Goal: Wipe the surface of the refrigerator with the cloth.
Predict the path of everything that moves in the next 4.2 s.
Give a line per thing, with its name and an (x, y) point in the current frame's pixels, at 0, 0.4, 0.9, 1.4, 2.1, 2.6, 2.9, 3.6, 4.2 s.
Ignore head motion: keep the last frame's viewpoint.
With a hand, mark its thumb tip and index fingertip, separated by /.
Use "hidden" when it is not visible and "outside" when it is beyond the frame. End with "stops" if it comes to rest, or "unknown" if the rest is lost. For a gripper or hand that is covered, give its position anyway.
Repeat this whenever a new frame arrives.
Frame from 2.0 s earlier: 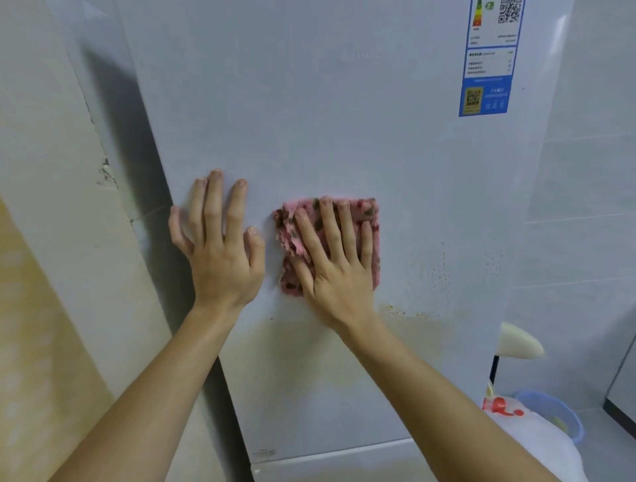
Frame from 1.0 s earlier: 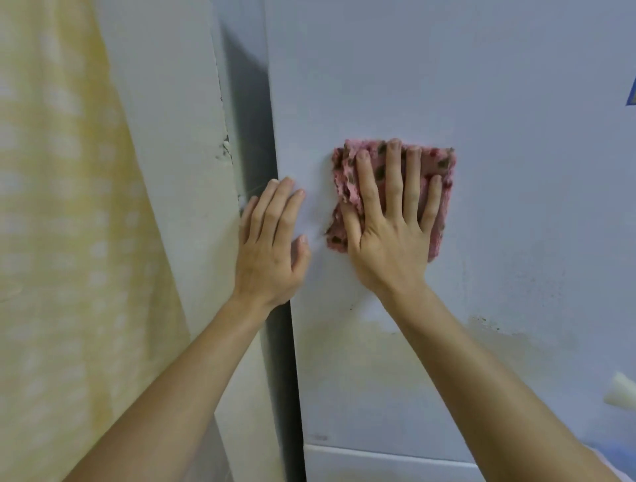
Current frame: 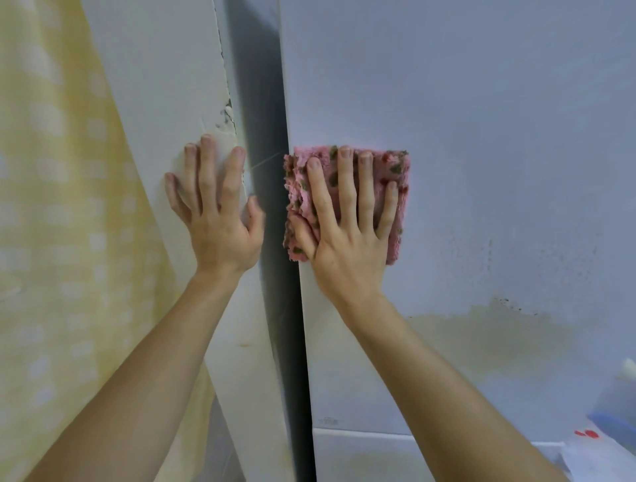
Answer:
pink leaf-patterned cloth: (346, 203) (348, 315) (352, 267) (364, 281) (343, 331) (380, 318) (400, 300) (421, 320) (465, 285)
left hand: (244, 191)/(228, 149) (248, 217)/(230, 176) (250, 216)/(233, 176) (250, 226)/(237, 189) (251, 228)/(238, 190) (252, 234)/(238, 195) (285, 244)/(274, 205) (341, 252)/(329, 215) (358, 261)/(352, 225)
right hand: (302, 207)/(325, 163) (316, 321)/(326, 284) (320, 269)/(334, 230) (341, 289)/(345, 252) (334, 335)/(322, 299) (357, 321)/(362, 289) (374, 309)/(380, 270) (396, 325)/(406, 287) (437, 286)/(458, 247)

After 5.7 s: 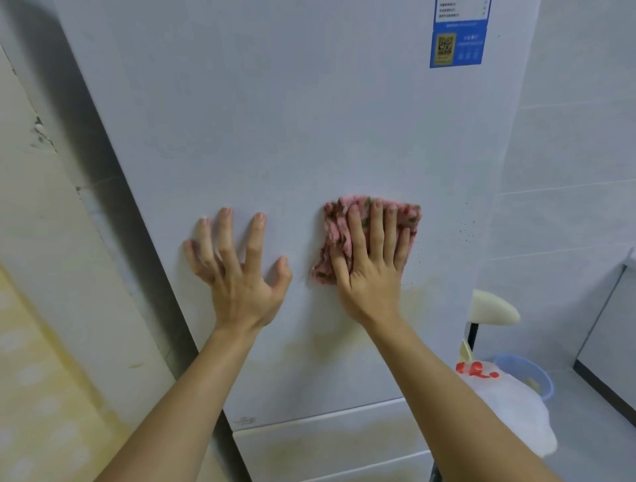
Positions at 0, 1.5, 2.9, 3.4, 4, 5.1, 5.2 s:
pink leaf-patterned cloth: (366, 238) (423, 187) (470, 150) (433, 257) (415, 141) (311, 206) (306, 258)
left hand: (277, 249)/(252, 213) (322, 251)/(297, 214) (343, 247)/(326, 208) (342, 247)/(326, 208) (299, 247)/(299, 209) (244, 243)/(236, 205) (242, 244)/(234, 206)
right hand: (343, 242)/(362, 205) (398, 193)/(425, 152) (458, 154)/(498, 117) (407, 260)/(435, 225) (380, 141)/(413, 94) (278, 216)/(288, 172) (279, 261)/(285, 220)

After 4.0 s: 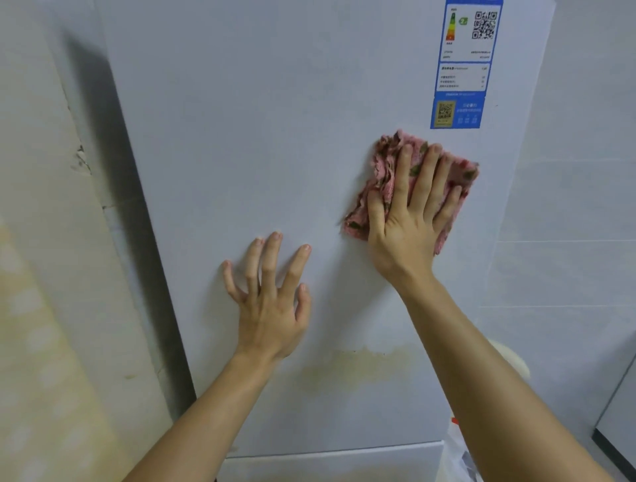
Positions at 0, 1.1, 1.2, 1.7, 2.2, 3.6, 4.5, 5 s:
pink leaf-patterned cloth: (412, 191) (309, 242) (301, 291) (280, 200) (271, 293) (314, 325) (278, 352) (288, 374)
left hand: (296, 280)/(299, 244) (244, 270)/(240, 235) (242, 272)/(239, 235) (225, 268)/(217, 232) (220, 281)/(215, 236) (240, 335)/(233, 313) (249, 298)/(266, 285) (254, 338)/(261, 308)
right hand: (379, 189)/(413, 149) (277, 249)/(291, 210) (275, 291)/(285, 253) (246, 205)/(258, 162) (246, 300)/(246, 261) (370, 280)/(314, 269) (344, 296)/(314, 295) (321, 335)/(325, 318)

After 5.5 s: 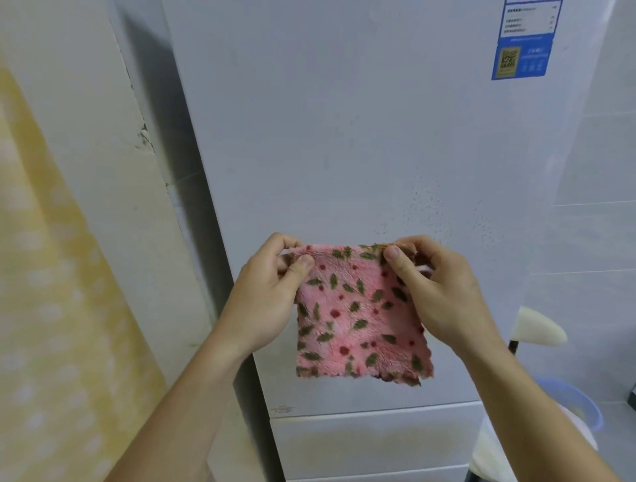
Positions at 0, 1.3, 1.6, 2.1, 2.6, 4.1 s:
pink leaf-patterned cloth: (358, 312) (278, 180) (273, 206) (303, 156) (346, 253) (418, 235)
left hand: (309, 254)/(312, 257) (183, 208)/(144, 174) (185, 214)/(145, 173) (192, 218)/(147, 173) (279, 215)/(247, 183) (313, 220)/(303, 175)
right hand: (388, 248)/(385, 259) (226, 193)/(254, 139) (237, 221)/(244, 179) (260, 163)/(275, 115) (314, 265)/(321, 224) (382, 245)/(399, 207)

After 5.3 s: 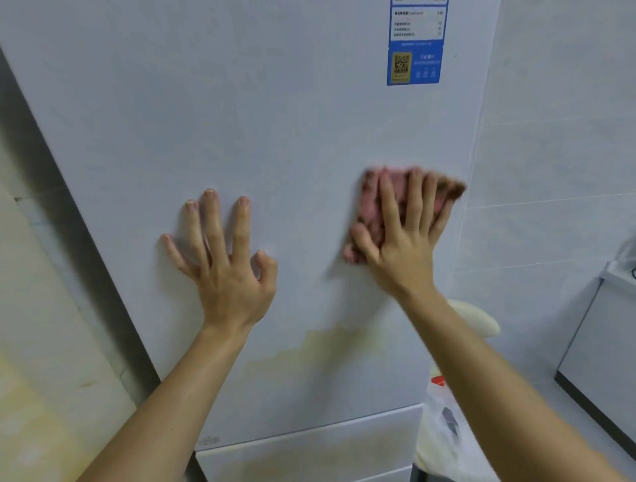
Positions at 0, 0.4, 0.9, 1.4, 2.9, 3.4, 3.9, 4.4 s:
pink leaf-patterned cloth: (401, 212) (414, 240) (434, 165) (410, 324) (398, 256) (226, 291) (203, 307) (210, 314)
left hand: (253, 246)/(234, 198) (261, 247)/(243, 205) (277, 257)/(254, 213) (276, 261)/(253, 215) (273, 263)/(252, 220) (164, 291)/(156, 253) (144, 304)/(132, 267) (150, 340)/(142, 306)
right hand: (358, 220)/(385, 175) (379, 241)/(405, 204) (390, 175)/(419, 131) (378, 326)/(400, 292) (367, 257)/(389, 221) (195, 298)/(201, 261) (178, 317)/(176, 282) (174, 326)/(182, 287)

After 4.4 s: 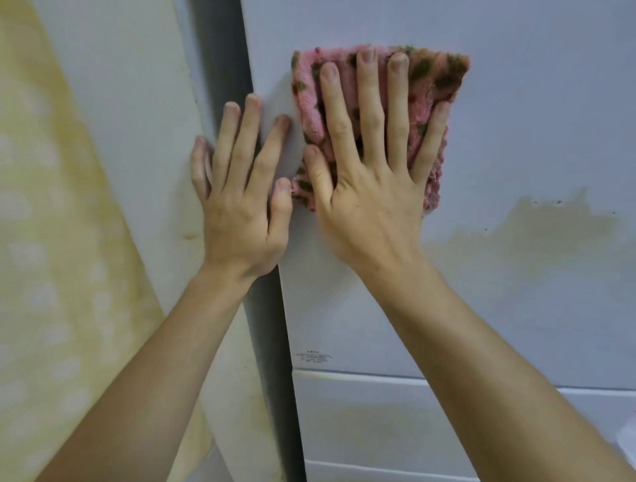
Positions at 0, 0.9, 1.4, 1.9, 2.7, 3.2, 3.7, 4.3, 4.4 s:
pink leaf-patterned cloth: (376, 127) (337, 266) (321, 274) (320, 262) (342, 244) (349, 330) (359, 265) (372, 252) (372, 250)
left hand: (278, 169)/(273, 114) (247, 267)/(229, 222) (243, 265)/(217, 224) (250, 267)/(209, 224) (238, 270)/(207, 225) stops
right hand: (321, 136)/(341, 73) (283, 275)/(301, 224) (285, 277)/(292, 233) (274, 268)/(281, 218) (285, 248)/(310, 191) (306, 326)/(322, 292) (315, 268)/(333, 224) (327, 253)/(341, 208) (329, 251)/(343, 203)

